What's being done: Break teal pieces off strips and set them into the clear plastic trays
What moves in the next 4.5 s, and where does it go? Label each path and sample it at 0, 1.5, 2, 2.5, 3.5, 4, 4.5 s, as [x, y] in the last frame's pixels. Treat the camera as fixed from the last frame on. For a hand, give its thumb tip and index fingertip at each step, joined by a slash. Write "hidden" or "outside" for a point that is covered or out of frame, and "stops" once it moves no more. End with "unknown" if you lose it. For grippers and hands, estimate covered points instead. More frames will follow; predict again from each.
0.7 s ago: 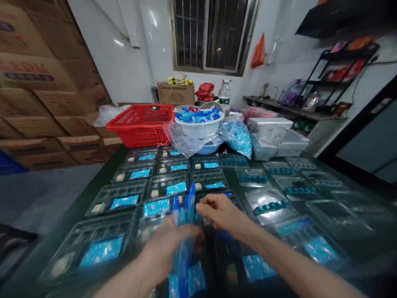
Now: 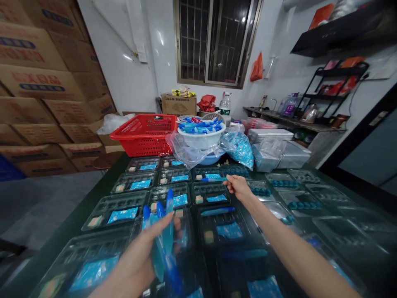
bunch of blue and teal pens: [163, 240] [160, 238] [162, 233] [158, 234] [137, 193] [123, 199] [120, 200]
blue and teal pen: hidden hidden hidden hidden [170, 173] [167, 157] [167, 157]
left hand: [175, 218]/[177, 219] [174, 218]/[177, 215] [174, 213]/[173, 217] [170, 217]/[170, 216] [142, 180]/[143, 178] [125, 183]/[126, 185] [123, 178]/[129, 181]
right hand: [226, 174]/[226, 180] [219, 162]/[218, 164] [215, 157]/[216, 158] [212, 159]/[211, 162] [177, 175]/[177, 175] [172, 157]/[174, 155] unknown

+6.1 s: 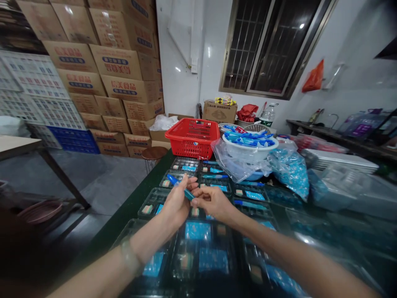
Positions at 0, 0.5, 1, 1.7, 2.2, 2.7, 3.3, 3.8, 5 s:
bunch of blue and teal pens: [182, 189] [212, 191] [209, 197] stops
bunch of blue and teal pens: hidden hidden hidden hidden [256, 133] [255, 120] [174, 215] [121, 218] [142, 220]
blue and teal pen: hidden hidden hidden hidden hidden hidden [196, 205] [185, 160] [186, 162]
left hand: [188, 175]/[196, 179] [179, 174]/[183, 176] [195, 171]/[198, 170] [268, 130]/[267, 129] [261, 131]/[260, 129] [263, 112]/[263, 113] [180, 201]/[178, 197] [133, 202]/[132, 203] [146, 200]/[146, 205]
right hand: [193, 200]/[191, 201] [225, 193]/[224, 193] [223, 196]/[222, 193] unknown

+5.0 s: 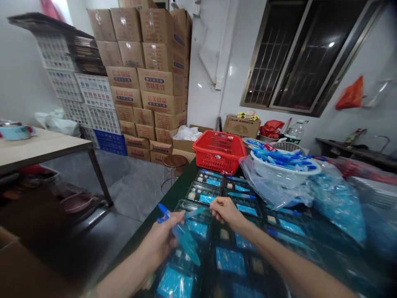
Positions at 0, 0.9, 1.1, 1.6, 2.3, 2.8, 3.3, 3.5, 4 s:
bunch of blue and teal pens: [180, 233] [155, 223] [162, 225] [170, 223] [154, 246] [165, 244] [167, 227] [130, 228] outside
blue and teal pen: [197, 212] [206, 181] [206, 184] [207, 188] stops
blue and teal pen: hidden hidden hidden hidden hidden hidden [192, 231] [189, 244] [185, 244]
left hand: [184, 213]/[183, 217] [154, 215]/[155, 208] [160, 215]/[161, 210] [179, 216]/[178, 215] [154, 223]/[155, 219] [162, 220]/[163, 218] [141, 209]/[148, 210] [120, 222]/[123, 215] [152, 280]/[151, 265]
right hand: [212, 203]/[211, 210] [210, 186]/[210, 184] [210, 187]/[213, 187] [185, 230]/[186, 229] [213, 213]/[214, 214] [197, 219]/[197, 218] [201, 241]/[201, 238] [198, 251]/[201, 251] outside/[193, 292]

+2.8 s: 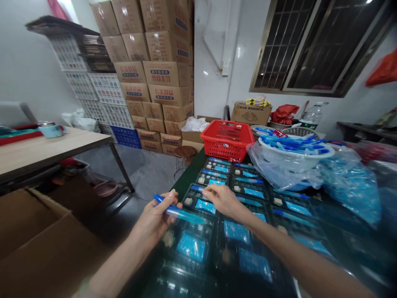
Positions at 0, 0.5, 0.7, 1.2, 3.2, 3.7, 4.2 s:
bunch of blue and teal pens: [179, 213] [179, 200] [150, 200] [173, 249] hidden [200, 276] [200, 276]
blue and teal pen: hidden [200, 205] [199, 217] [196, 217] [196, 217] [196, 217] hidden
blue and teal pen: hidden hidden hidden hidden [306, 143] [272, 169] [261, 224]
left hand: [175, 195]/[175, 194] [157, 185]/[163, 186] [142, 195]/[144, 190] [170, 233]/[169, 225] [304, 141]/[295, 148] [261, 156]/[258, 162] [242, 217]/[240, 214]
right hand: [205, 196]/[205, 196] [208, 212]/[208, 210] [206, 222]/[209, 222] [204, 253]/[202, 247] unknown

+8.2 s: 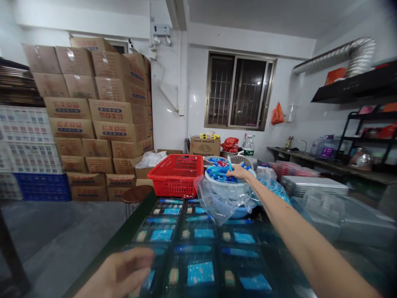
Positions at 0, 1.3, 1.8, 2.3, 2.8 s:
blue and teal pen: [230, 166] [173, 249] outside outside outside
blue and teal pen: hidden hidden hidden [242, 172] outside
left hand: [154, 265]/[160, 254] [176, 232]/[176, 236] outside [195, 274]/[197, 264] outside

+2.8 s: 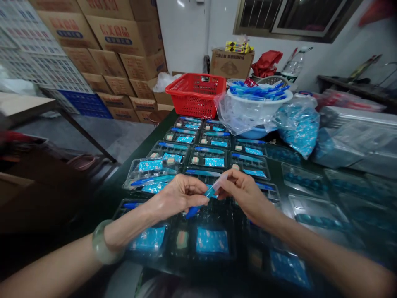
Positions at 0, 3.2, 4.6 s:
clear plastic tray with teal pieces: [319, 220] [319, 220] [327, 203]
right hand: [222, 181]/[219, 185] outside/[348, 285] [381, 194]/[383, 197]

